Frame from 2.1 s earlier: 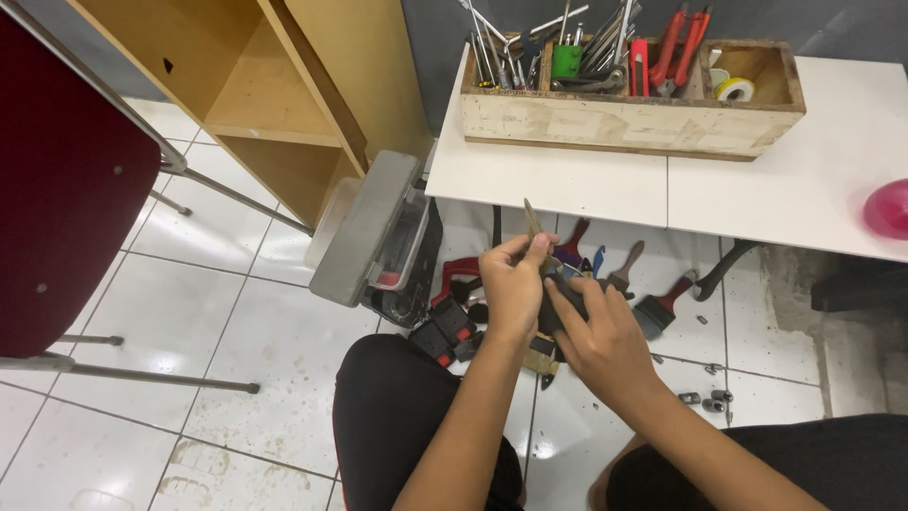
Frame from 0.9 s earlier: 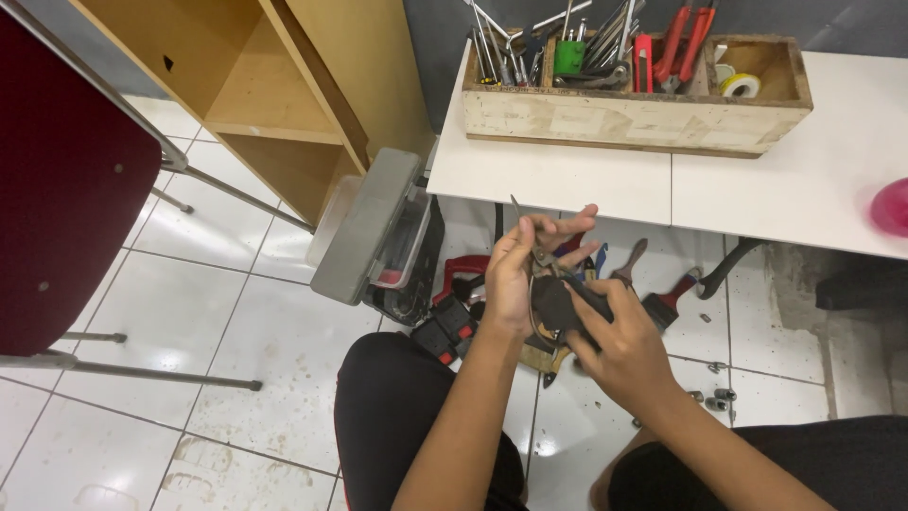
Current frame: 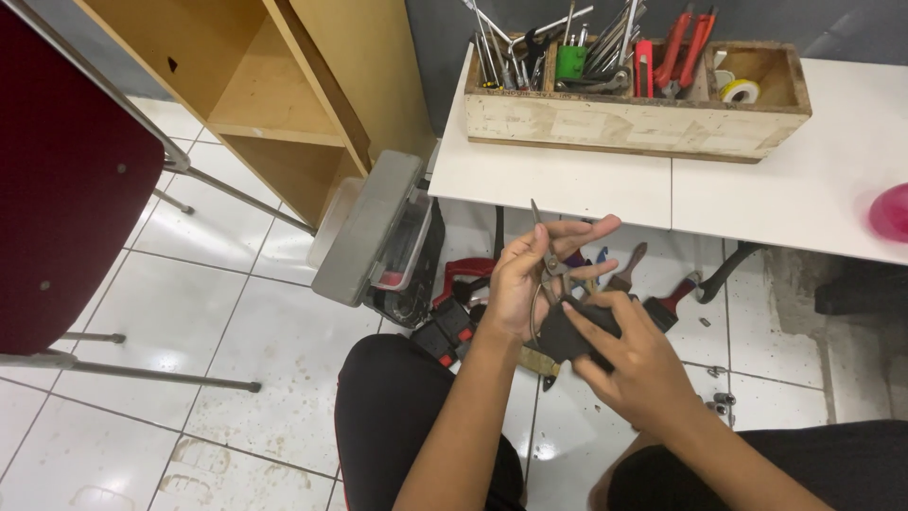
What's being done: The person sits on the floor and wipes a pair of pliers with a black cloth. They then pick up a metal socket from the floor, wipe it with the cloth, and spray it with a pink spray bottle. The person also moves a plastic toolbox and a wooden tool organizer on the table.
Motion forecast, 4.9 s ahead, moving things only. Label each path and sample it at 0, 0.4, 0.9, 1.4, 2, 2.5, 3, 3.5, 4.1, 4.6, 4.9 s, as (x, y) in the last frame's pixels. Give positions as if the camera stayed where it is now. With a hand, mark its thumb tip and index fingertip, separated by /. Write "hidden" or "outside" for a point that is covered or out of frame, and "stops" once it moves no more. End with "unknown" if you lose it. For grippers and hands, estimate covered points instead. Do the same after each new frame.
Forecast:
metal scissor-style pliers: (550, 273) (561, 270) (569, 270) (563, 264) (552, 269) (546, 267) (550, 270) (578, 310) (593, 300) (575, 278) (620, 275)
black cloth: (572, 331) (565, 319) (581, 315) (571, 317) (566, 317) (568, 334) (560, 330) (708, 266) (678, 266) (635, 246) (635, 246)
left hand: (543, 225)/(589, 234) (567, 241)/(609, 252) (570, 237)/(617, 254) (562, 232)/(606, 249) (552, 229)/(597, 242) (536, 219)/(584, 226) (535, 219)/(587, 228) (566, 250)/(606, 278) (567, 240)/(579, 264) (536, 233)/(567, 251) (590, 258)/(629, 270)
right hand: (576, 349)/(564, 304) (564, 328)/(559, 287) (581, 322)/(575, 280) (577, 325)/(564, 285) (583, 325)/(567, 284) (588, 339)/(575, 301) (567, 344)/(558, 305) (679, 276)/(714, 244) (611, 314)/(639, 266) (606, 303)/(570, 313) (665, 281)/(632, 294)

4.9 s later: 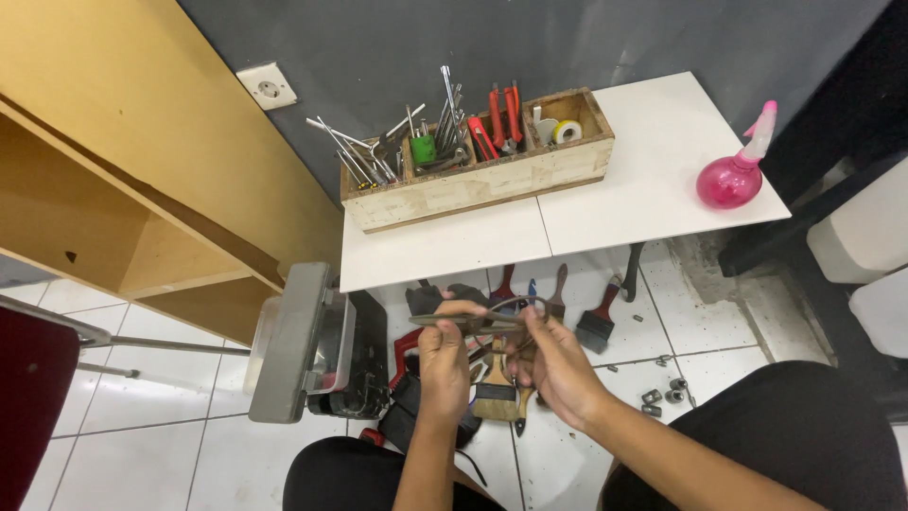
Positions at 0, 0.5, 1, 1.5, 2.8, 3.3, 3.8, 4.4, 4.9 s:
metal scissor-style pliers: (485, 322) (568, 166) (503, 106) (496, 131) hidden hidden hidden hidden hidden
black cloth: (443, 298) (443, 298) (463, 328) (455, 313) (422, 311) (482, 368) (502, 416) (484, 407) (507, 377)
wooden paintbrush with orange bristles: (537, 343) (537, 343) (537, 343) (537, 343) (537, 343) (537, 343) (538, 344) (516, 345) (540, 333)
yellow-handled paintbrush: (495, 386) (495, 386) (495, 386) (495, 386) (495, 386) (495, 386) (495, 386) (479, 361) (474, 352)
left hand: (444, 320)/(484, 318) (505, 341)/(510, 315) (516, 349)/(521, 350) (507, 339)/(514, 342) (419, 284)/(416, 269) (489, 359)/(483, 353) (521, 429)/(522, 426) (497, 406)/(489, 403) (537, 380)/(535, 388)
right hand: (530, 313)/(511, 331) (621, 145)/(606, 172) (501, 60)/(521, 66) (481, 100)/(505, 110) (420, 344)/(438, 312) (516, 373)/(512, 353) (524, 371)/(559, 348) (508, 375)/(535, 357) (538, 362)/(566, 350)

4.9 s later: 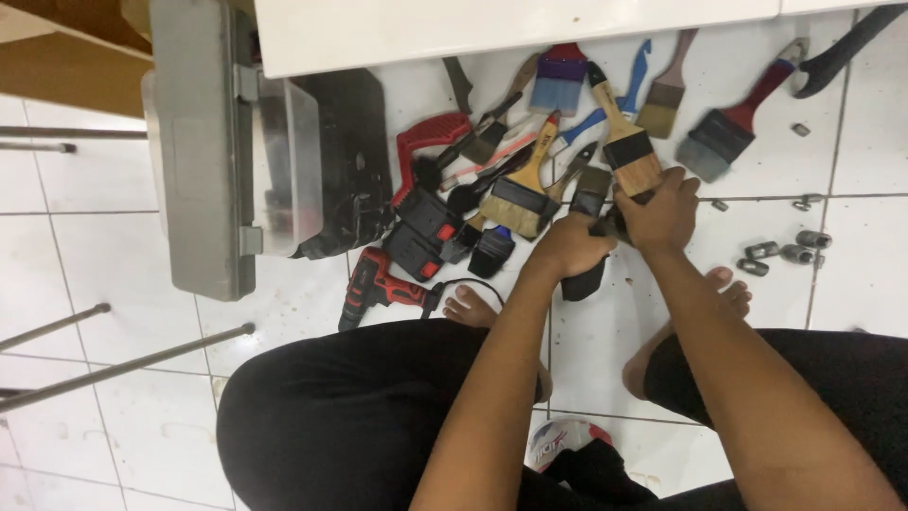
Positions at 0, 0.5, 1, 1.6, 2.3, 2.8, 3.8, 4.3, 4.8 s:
black cloth: (585, 273) (449, 162) (452, 165) (489, 193) (554, 192) (545, 195) (563, 204) stops
bunch of metal sockets: (785, 251) (785, 251) (785, 251) (785, 251) (761, 261) (691, 261) stops
small metal socket: (806, 202) (806, 202) (806, 202) (806, 202) (806, 202) (806, 202) (806, 202) (798, 196) (749, 177)
left hand: (617, 244)/(606, 243) (475, 163)/(466, 142) (475, 166)/(471, 166) (507, 170)/(504, 167) (579, 173)/(573, 165) (571, 174)/(567, 169) (586, 190)/(586, 184) stops
right hand: (615, 194)/(664, 180) (489, 269)/(486, 257) (469, 286)/(470, 279) (513, 256)/(526, 255) (763, 221)/(824, 226) (684, 234)/(704, 208) (692, 205)/(692, 210) (799, 187)/(864, 178) (734, 187)/(747, 173)

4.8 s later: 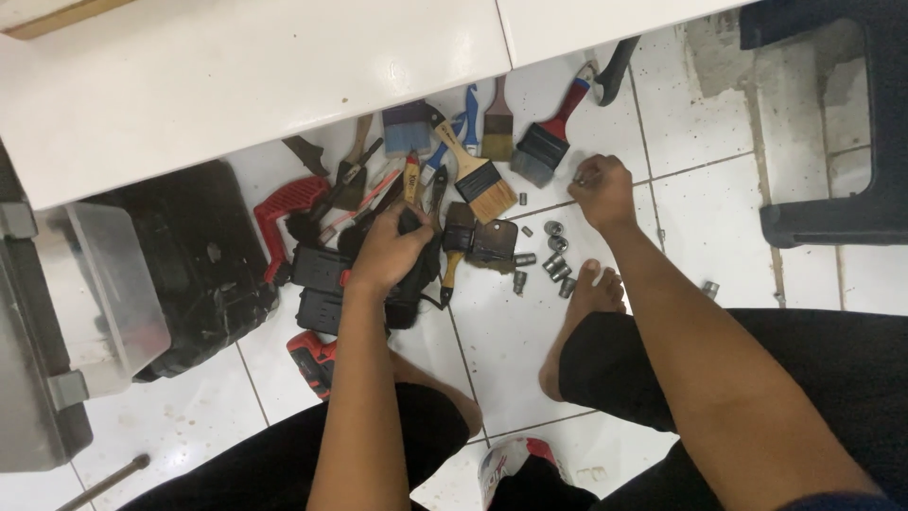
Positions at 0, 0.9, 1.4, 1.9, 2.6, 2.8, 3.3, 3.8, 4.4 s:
black cloth: (414, 244) (410, 226) (359, 276) outside outside outside outside outside outside
flat grey tool case: (31, 334) (31, 334) (31, 334) outside outside (36, 272) outside outside (88, 296)
clear plastic container: (106, 298) (106, 298) (106, 298) (106, 298) (106, 298) (106, 298) (101, 301) (108, 306) (284, 279)
small metal socket: (582, 179) (528, 187) hidden hidden hidden hidden hidden hidden hidden
left hand: (430, 228)/(431, 219) (416, 211)/(421, 214) (373, 291)/(376, 268) outside outside (37, 464)/outside outside outside outside
right hand: (574, 189)/(580, 176) (530, 193)/(525, 184) (405, 226)/(406, 212) outside/(9, 338) outside outside/(33, 294) (68, 368)/(65, 333) (125, 361)/(118, 337) (332, 289)/(328, 293)

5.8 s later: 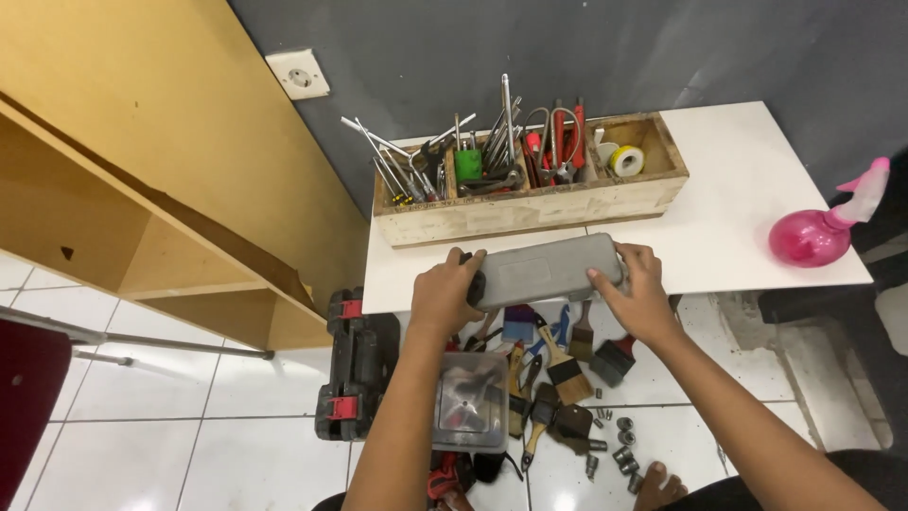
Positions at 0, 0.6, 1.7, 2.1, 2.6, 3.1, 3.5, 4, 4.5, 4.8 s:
black cloth: (474, 281) (387, 247) (386, 181) (385, 190) (389, 215) (392, 213) (397, 177) (452, 178) (440, 178) (435, 177)
flat grey tool case: (546, 270) (527, 275) stops
wooden tool organizer: (528, 192) (528, 192) (520, 161) (518, 162) (513, 163) (508, 161) (507, 158) (510, 156) (513, 140) (511, 141)
long chrome socket wrench: (508, 121) (508, 121) (508, 121) (508, 121) (508, 121) (486, 87) (493, 88) (486, 74) (483, 57) (484, 62)
left hand: (475, 318)/(480, 254) (412, 237)/(356, 205) (407, 184)/(368, 160) (398, 186)/(371, 165) (378, 167)/(383, 194) (372, 167)/(372, 186) (413, 177)/(388, 165) (446, 183)/(447, 169) (455, 167)/(458, 163) (450, 162)/(456, 161)
right hand: (593, 274)/(612, 250) (646, 203)/(663, 161) (614, 162)/(619, 158) (612, 158)/(617, 141) (607, 165)/(612, 146) (481, 61)/(506, 57) (479, 71)/(492, 65) (478, 61)/(485, 55) (476, 60)/(499, 47) (606, 62)/(621, 73)

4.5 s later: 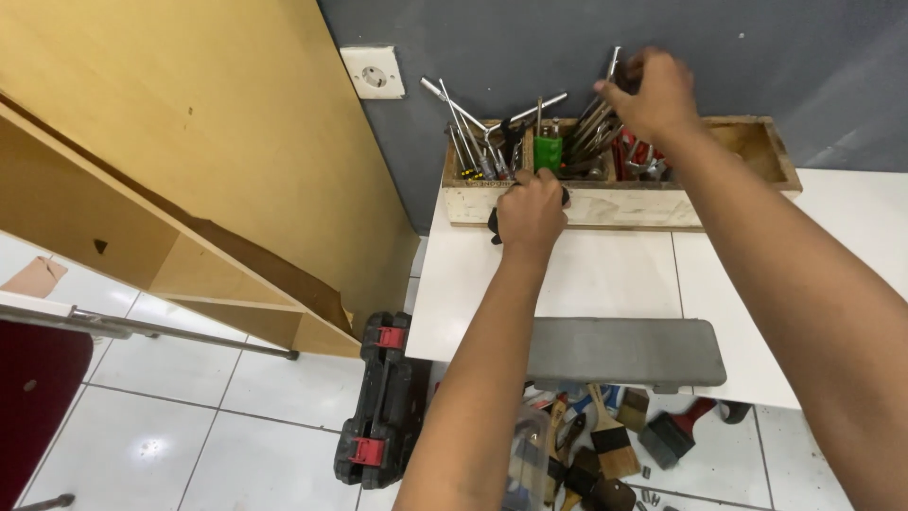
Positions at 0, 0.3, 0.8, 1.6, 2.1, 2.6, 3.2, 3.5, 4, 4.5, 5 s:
black cloth: (518, 213) (513, 210) (533, 196) (534, 189) (467, 190) (425, 236) (428, 360) (426, 357) (464, 370) outside outside
flat grey tool case: (621, 351) (621, 351) (621, 351) (621, 351) (621, 351) (621, 351) (621, 351) (621, 351) (609, 363) (601, 356) (601, 356)
wooden tool organizer: (617, 185) (614, 186) (606, 182) (599, 178) (602, 183) (594, 184) (597, 192) (597, 192) (597, 192) (597, 192) hidden
left hand: (538, 202)/(543, 200) (532, 195)/(542, 197) (533, 193)/(530, 182) (511, 200)/(522, 175) (463, 200)/(453, 163) (435, 229)/(413, 202) (459, 388)/(417, 316) (458, 388)/(417, 321) (472, 387)/(468, 352) outside outside
right hand: (594, 86)/(624, 72) (764, 112)/(781, 128) (770, 170)/(771, 172) (766, 168)/(759, 163) (720, 191)/(755, 156) (712, 199)/(748, 166) (780, 340)/(784, 318) (750, 418)/(768, 341) (740, 404)/(730, 382) outside outside

